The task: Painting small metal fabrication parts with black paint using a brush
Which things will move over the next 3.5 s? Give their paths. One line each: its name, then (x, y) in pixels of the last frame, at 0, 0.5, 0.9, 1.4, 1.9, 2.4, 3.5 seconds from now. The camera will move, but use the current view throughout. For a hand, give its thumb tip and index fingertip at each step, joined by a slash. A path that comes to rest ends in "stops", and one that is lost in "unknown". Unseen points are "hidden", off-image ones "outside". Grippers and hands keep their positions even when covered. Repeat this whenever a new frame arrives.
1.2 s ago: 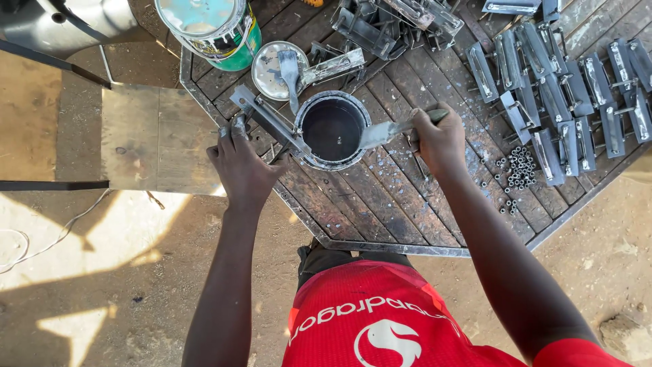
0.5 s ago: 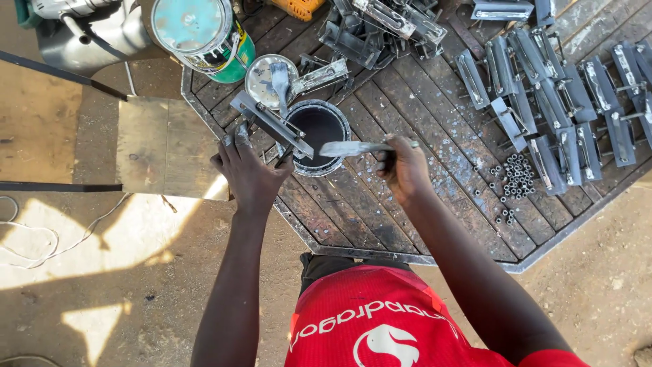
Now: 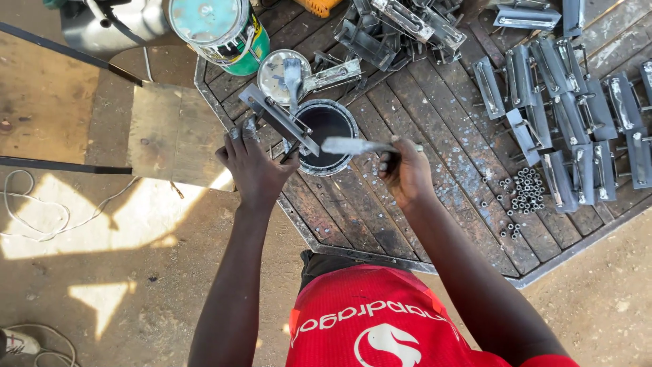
paintbrush with greenish handle: (369, 147) (395, 150) (379, 153) (384, 154) (377, 159) (421, 146) (400, 139)
gray metal bracket: (279, 120) (287, 138) (322, 157) (331, 155) (326, 152) (323, 148) (334, 152)
left hand: (299, 158)/(247, 125) (297, 149)/(262, 132) (335, 146)/(297, 129) (349, 144)/(303, 118) (345, 137)/(300, 113) (344, 138)/(302, 123) (358, 142)/(320, 124)
right hand: (395, 143)/(395, 150) (412, 145)/(415, 150) (393, 158)/(395, 157) (393, 164)/(395, 158) (384, 168)/(388, 161) (426, 156)/(435, 145) (413, 132)/(418, 135)

